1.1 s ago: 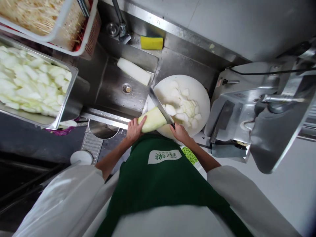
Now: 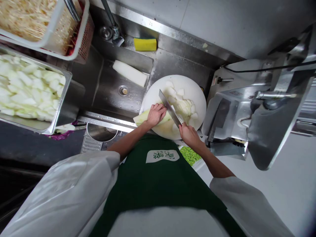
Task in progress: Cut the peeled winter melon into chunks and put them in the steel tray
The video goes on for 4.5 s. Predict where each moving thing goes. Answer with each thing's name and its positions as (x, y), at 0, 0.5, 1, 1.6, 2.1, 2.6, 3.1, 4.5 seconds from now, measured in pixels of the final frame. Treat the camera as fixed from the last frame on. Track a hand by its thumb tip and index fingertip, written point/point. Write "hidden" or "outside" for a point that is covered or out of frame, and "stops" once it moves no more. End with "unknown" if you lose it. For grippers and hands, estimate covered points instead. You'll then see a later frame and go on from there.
steel cleaver: (170, 108) (167, 101) (167, 108) (167, 101) (167, 109) (165, 101) (165, 109) (160, 106)
left hand: (166, 112)/(167, 112) (165, 112)/(165, 112) (166, 112)/(166, 112) (164, 114)/(164, 114) (164, 114)/(165, 114) (162, 115)/(163, 115) (162, 114)/(164, 114) (160, 117)/(160, 116)
right hand: (180, 127)/(181, 128) (175, 116)/(176, 118) (178, 126)/(179, 127) (174, 117)/(175, 120) (177, 128)/(178, 130) (172, 118)/(173, 121) (173, 126)/(174, 129) (168, 126)/(169, 125)

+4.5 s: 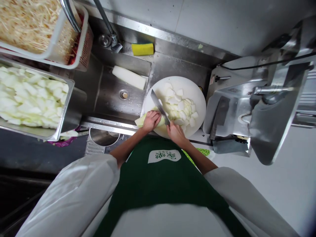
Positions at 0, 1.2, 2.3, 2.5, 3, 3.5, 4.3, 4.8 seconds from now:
steel cleaver: (160, 107) (170, 113) (167, 112) (161, 107) (163, 107) (158, 105) (159, 109) (157, 107)
right hand: (169, 126)/(171, 125) (181, 135)/(184, 136) (178, 133)/(181, 135) (171, 125)/(174, 126) (174, 128)/(177, 129) (169, 124)/(171, 125) (169, 128)/(173, 129) (167, 126)/(171, 125)

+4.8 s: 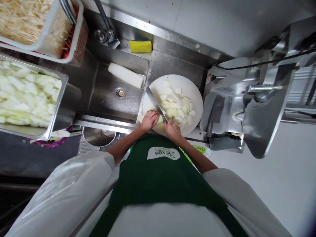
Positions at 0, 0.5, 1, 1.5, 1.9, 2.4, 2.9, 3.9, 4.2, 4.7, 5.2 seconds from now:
steel cleaver: (156, 104) (159, 106) (156, 105) (159, 105) (163, 108) (155, 103) (161, 109) (156, 107) (153, 105) (152, 105) (156, 106)
peeled winter melon piece: (151, 119) (152, 120) (151, 119) (156, 116) (158, 117) (155, 117) (155, 118) (155, 121) stops
left hand: (159, 118)/(160, 117) (159, 117)/(160, 117) (160, 117)/(161, 116) (157, 124)/(157, 115) (161, 116)/(162, 116) (160, 116)/(162, 115) (160, 116)/(161, 116) (158, 117)/(160, 116) stops
right hand: (166, 123)/(169, 123) (170, 125)/(172, 125) (166, 125)/(168, 124) (170, 122)/(173, 123) (174, 127)/(177, 127) (167, 121)/(169, 122) (173, 128)/(177, 129) (167, 126)/(170, 127) (165, 123)/(168, 123) (164, 124)/(166, 124) (167, 124)/(170, 125)

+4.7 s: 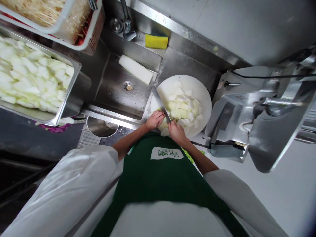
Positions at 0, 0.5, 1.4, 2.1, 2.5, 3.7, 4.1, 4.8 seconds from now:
steel cleaver: (161, 104) (166, 106) (166, 109) (164, 111) (160, 104) (157, 100) (161, 100) (158, 98)
peeled winter melon piece: (160, 121) (161, 120) (160, 122) (159, 122) (158, 123) (157, 115) (159, 117) (159, 119)
left hand: (164, 118)/(167, 117) (164, 118)/(165, 116) (162, 118)/(165, 117) (162, 118)/(165, 117) (161, 119)/(163, 118) (158, 118)/(158, 113) (160, 116)/(161, 115) (160, 116)/(162, 116)
right hand: (170, 125)/(173, 126) (174, 126)/(177, 127) (176, 131)/(179, 131) (173, 131)/(176, 131) (168, 124)/(171, 125) (165, 119)/(168, 121) (169, 121)/(171, 122) (166, 119)/(168, 120)

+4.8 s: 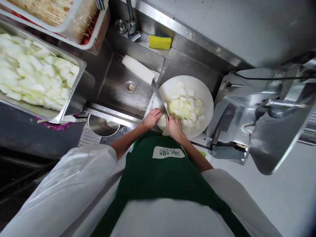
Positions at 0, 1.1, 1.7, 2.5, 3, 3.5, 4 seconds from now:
steel cleaver: (160, 98) (156, 98) (157, 99) (159, 103) (158, 101) (157, 98) (176, 103)
left hand: (162, 116)/(164, 116) (160, 116)/(163, 116) (159, 116)/(161, 116) (159, 117)/(164, 115) (159, 117)/(164, 115) (160, 116)/(163, 115) (167, 133)/(166, 126)
right hand: (167, 119)/(169, 120) (164, 119)/(166, 120) (164, 121)/(165, 123) (167, 123)/(169, 125) (167, 123)/(170, 124) (166, 118)/(168, 120) (190, 126)/(194, 126)

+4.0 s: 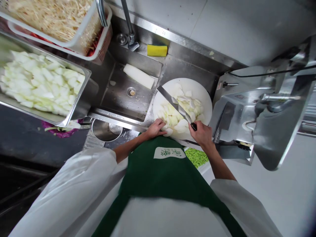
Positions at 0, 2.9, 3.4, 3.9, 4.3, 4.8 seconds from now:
steel cleaver: (174, 103) hidden hidden (127, 87) (41, 90) (108, 73)
small bunch of winter melon slices: hidden hidden hidden (131, 90) (35, 90) hidden
single winter melon slice: (113, 83) hidden hidden outside hidden hidden
left hand: (167, 133)/(166, 127) (115, 83)/(112, 81) (125, 87)/(124, 86) (32, 74)/(29, 74) (80, 102)/(64, 77) (50, 99)/(32, 83)

